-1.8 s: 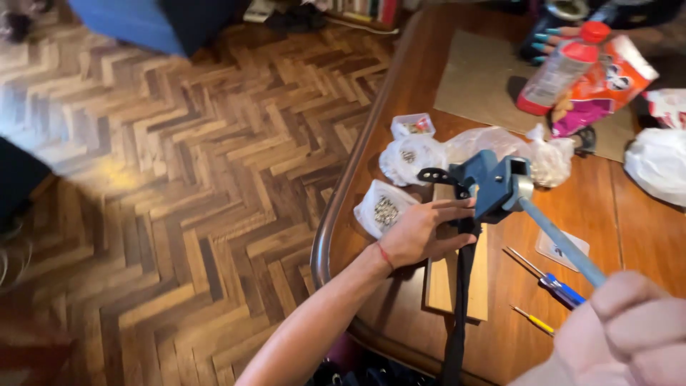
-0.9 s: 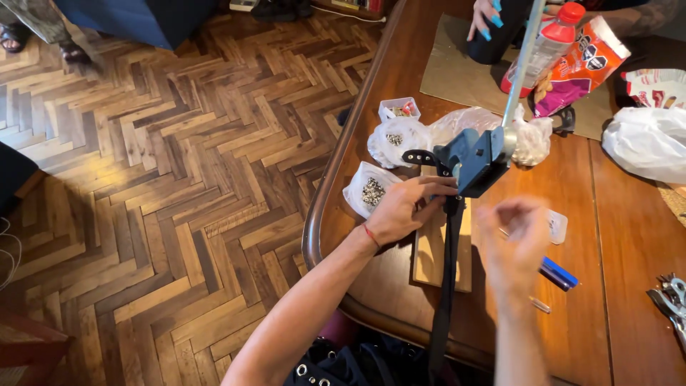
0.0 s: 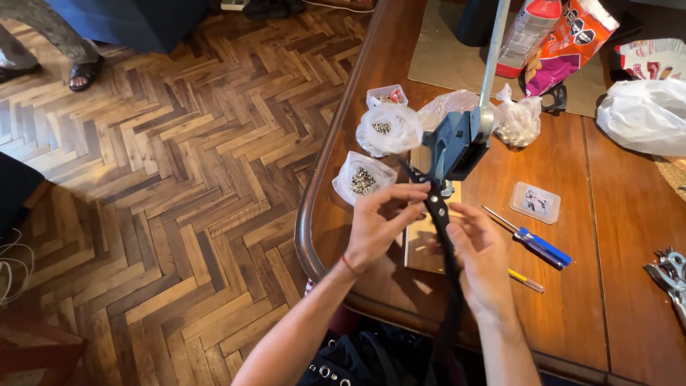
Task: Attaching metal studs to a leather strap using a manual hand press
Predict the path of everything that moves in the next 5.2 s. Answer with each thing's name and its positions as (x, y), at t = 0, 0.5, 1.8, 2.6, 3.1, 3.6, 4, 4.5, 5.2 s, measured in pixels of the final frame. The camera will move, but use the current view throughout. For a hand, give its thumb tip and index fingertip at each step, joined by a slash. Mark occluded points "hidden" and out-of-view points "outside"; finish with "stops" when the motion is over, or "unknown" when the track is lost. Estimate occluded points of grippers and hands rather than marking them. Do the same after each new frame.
black studded strap: (443, 227) (445, 322) outside outside outside outside outside outside outside
left hand: (423, 205)/(427, 191) (393, 331)/(412, 339) outside outside outside outside outside outside outside
right hand: (443, 224)/(449, 207) (447, 320)/(448, 322) outside outside outside outside outside outside outside

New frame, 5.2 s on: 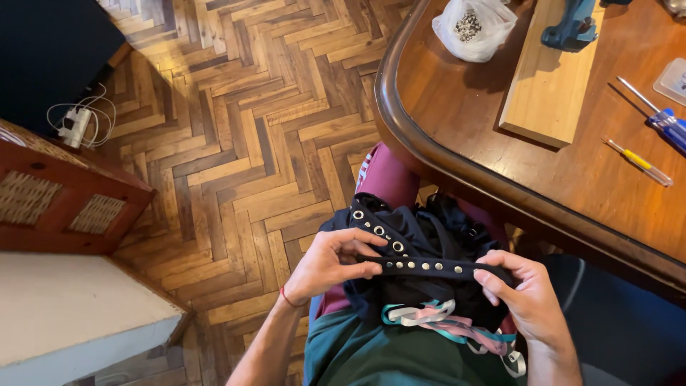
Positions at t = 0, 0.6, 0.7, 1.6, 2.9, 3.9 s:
black studded strap: (456, 269) (457, 270) (458, 272) (464, 272) (447, 299) (374, 244)
left hand: (381, 268)/(385, 245) (402, 267)/(406, 245) (403, 268)/(410, 247) (459, 278)/(465, 261) (449, 317)/(450, 293) (386, 274)/(367, 228)
right hand: (478, 272)/(478, 271) (480, 273)/(481, 272) (480, 273)/(481, 273) (468, 280)/(468, 277) (444, 326)/(461, 328) (444, 301)/(444, 284)

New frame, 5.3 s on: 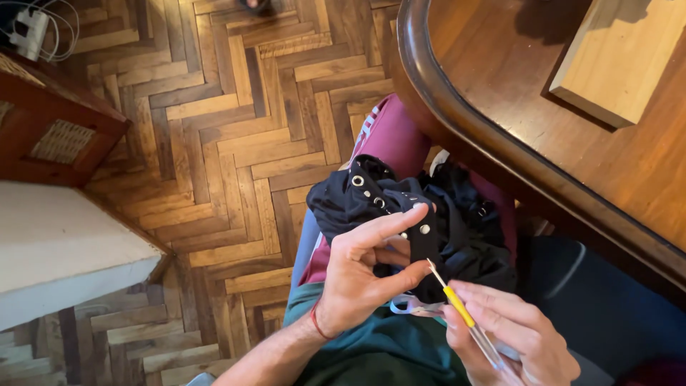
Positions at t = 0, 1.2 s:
right hand: (446, 310)/(468, 307) (440, 288)/(464, 313)

